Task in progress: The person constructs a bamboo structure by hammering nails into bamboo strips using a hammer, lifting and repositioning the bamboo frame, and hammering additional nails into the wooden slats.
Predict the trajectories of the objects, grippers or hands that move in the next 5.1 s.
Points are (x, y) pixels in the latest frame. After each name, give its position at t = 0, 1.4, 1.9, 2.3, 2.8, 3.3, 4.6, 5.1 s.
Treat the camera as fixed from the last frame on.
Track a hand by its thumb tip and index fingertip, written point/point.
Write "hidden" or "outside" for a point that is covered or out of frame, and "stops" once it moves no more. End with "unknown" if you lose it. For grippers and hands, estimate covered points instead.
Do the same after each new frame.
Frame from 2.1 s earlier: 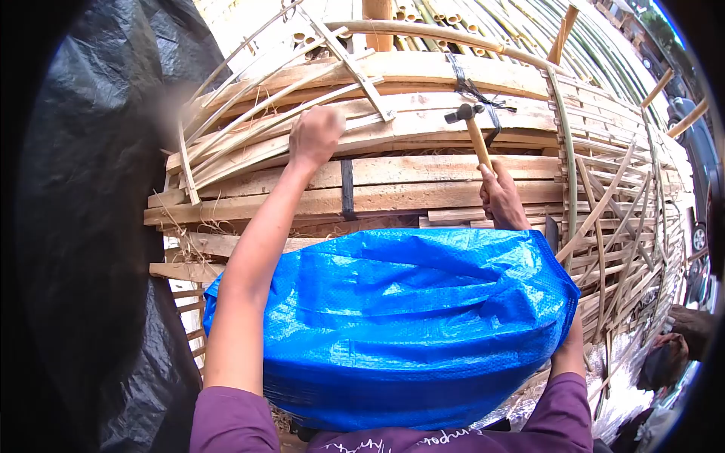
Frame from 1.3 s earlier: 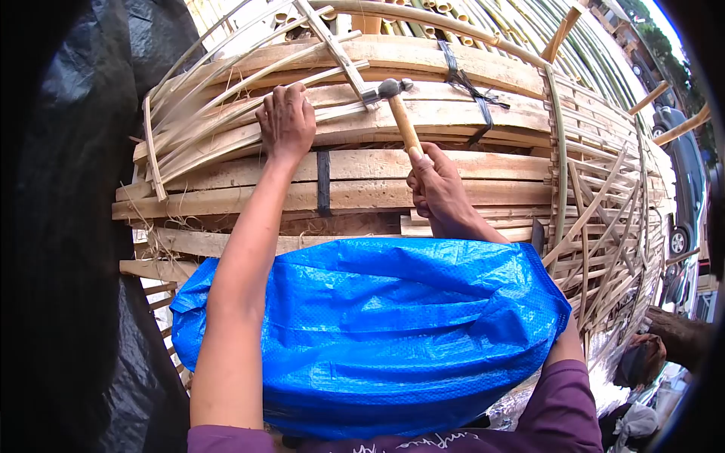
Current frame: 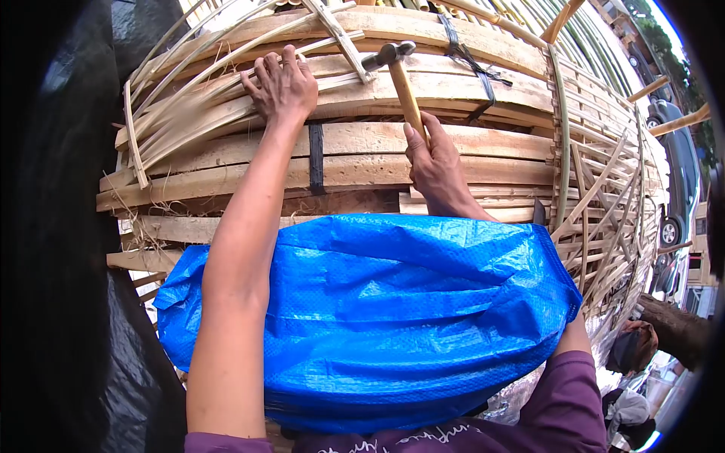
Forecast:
wooden-handled hammer: (409, 104) (432, 95) (441, 95) (412, 107) (445, 90) (421, 99) (440, 93) (426, 100)
bamboo slat frame: (221, 77) (222, 80) (221, 81) (222, 80) (221, 82) hidden (230, 76) (236, 69)
right hand: (408, 130)/(411, 122) (428, 110)/(423, 106) (436, 103)/(430, 94) (414, 125)/(410, 117) (442, 99)/(432, 98) (423, 112)/(419, 107) (437, 104)/(429, 104) (425, 116)/(418, 110)

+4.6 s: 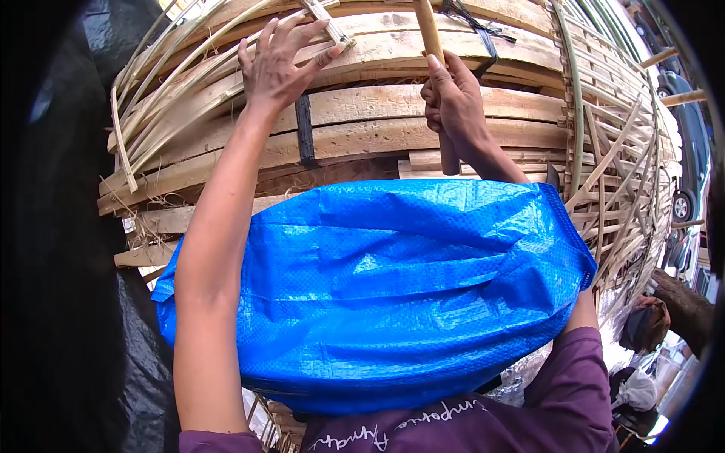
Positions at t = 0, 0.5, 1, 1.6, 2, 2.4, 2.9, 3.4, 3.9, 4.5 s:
wooden-handled hammer: (433, 48) (418, 56) (416, 56) (392, 67) (395, 64) (459, 42) (395, 66) (413, 54) (462, 45) (415, 63)
left hand: (337, 59)/(320, 24) (348, 61)/(326, 26) (351, 70)/(328, 25) (346, 76)/(323, 29) (344, 76)/(322, 29) (345, 76)/(326, 27) (343, 72)/(327, 24) (344, 67)/(320, 29) (336, 76)/(316, 32) unknown
right hand: (431, 60)/(422, 61) (417, 74)/(410, 68) (416, 79)/(420, 54) (408, 93)/(403, 67) (412, 89)/(407, 63) (462, 38)/(444, 28) (398, 76)/(396, 68) (419, 72)/(413, 61) (459, 61)/(448, 51) (416, 76)/(410, 57)

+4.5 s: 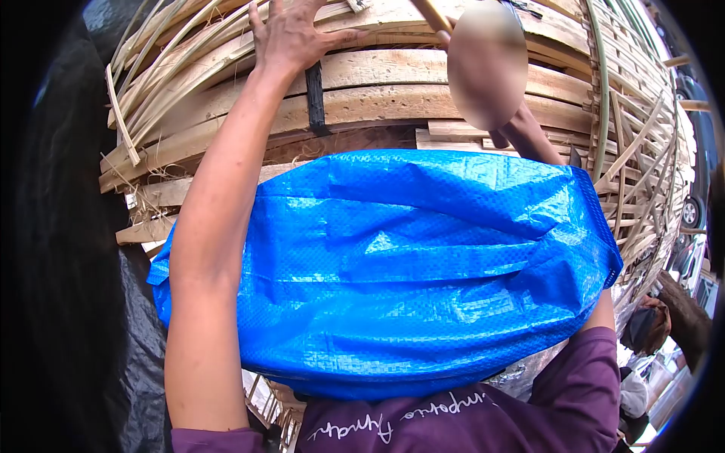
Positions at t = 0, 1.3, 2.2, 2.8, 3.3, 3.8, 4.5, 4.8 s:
wooden-handled hammer: (439, 25) (471, 18) (504, 25) (524, 81) (524, 84) (525, 83) (528, 87) (530, 88)
bamboo slat frame: hidden (200, 32) (206, 23) (199, 3) (190, 23) (167, 57) (159, 33) (206, 42)
right hand: (441, 38)/(434, 20) (472, 33)/(470, 14) (506, 56)/(499, 41) (518, 106)/(517, 93) stops

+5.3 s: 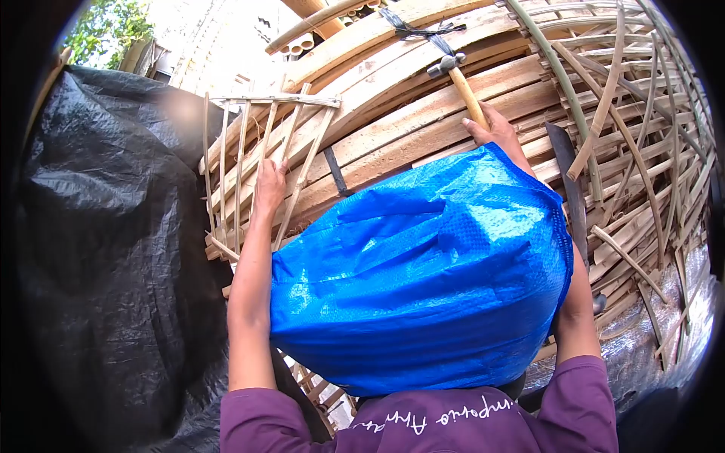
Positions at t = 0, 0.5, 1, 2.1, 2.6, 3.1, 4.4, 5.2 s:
bamboo slat frame: (258, 168) (261, 171) (263, 174) (200, 184) (133, 218) (87, 200) (241, 154) (284, 140)
left hand: (284, 161)/(274, 165) (277, 150)/(274, 170) (282, 99)/(268, 111) (164, 86)/(173, 85) (62, 181)/(66, 183) unknown

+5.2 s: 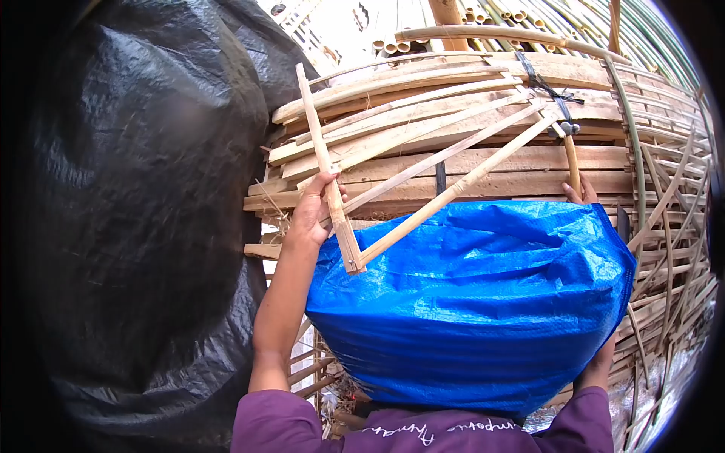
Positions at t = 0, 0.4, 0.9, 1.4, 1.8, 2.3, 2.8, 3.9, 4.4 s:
wooden-handled hammer: (572, 161) (575, 159) (573, 161) (573, 162) (577, 162) (580, 160) (594, 161) stops
bamboo slat frame: (421, 125) (428, 124) (429, 122) (418, 105) (381, 64) (456, 88) (459, 101) (444, 107) (453, 108)
left hand: (333, 173)/(337, 176) (343, 161)/(346, 167) (347, 165)/(350, 166) (319, 150)/(324, 150) (313, 122)/(317, 121) (451, 126)/(452, 133) (520, 171)/(507, 172) (315, 143)/(318, 143) (328, 146)/(330, 150)
right hand: (564, 183)/(571, 172) (565, 185)/(572, 174) (565, 183)/(572, 172) (563, 185)/(569, 174) (567, 186)/(574, 171) (570, 184)/(574, 171) (581, 179)/(585, 173) stops

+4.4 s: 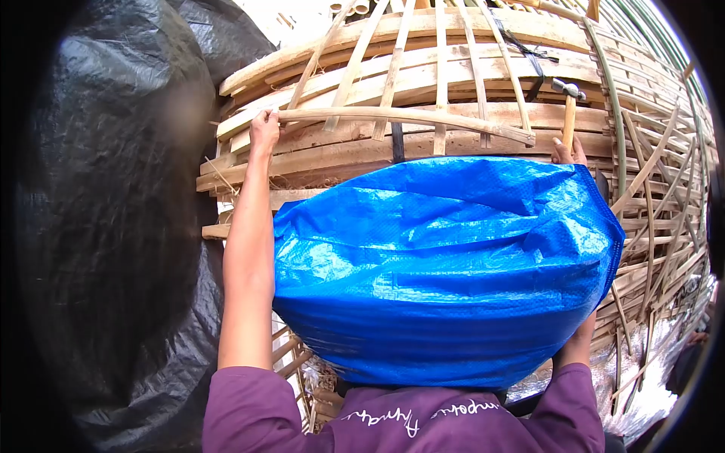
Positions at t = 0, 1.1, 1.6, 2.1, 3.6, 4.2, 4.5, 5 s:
wooden-handled hammer: (569, 122) (577, 126) (588, 134) (592, 132) (585, 133) (581, 127) stops
bamboo slat frame: (413, 62) (434, 70) (414, 76) (387, 80) (294, 12) (318, 22) (302, 8) (329, 43)
left hand: (276, 111)/(279, 115) (283, 120)/(291, 113) (281, 168)/(286, 141) (233, 192)/(254, 164) (266, 99)/(286, 71) (312, 61)/(327, 43) (328, 14)/(339, 8) (414, 62)/(414, 70)
right hand: (553, 139)/(558, 134) (561, 141)/(563, 135) (574, 144)/(576, 138) (576, 141)/(579, 136) (569, 141)/(571, 138) stops

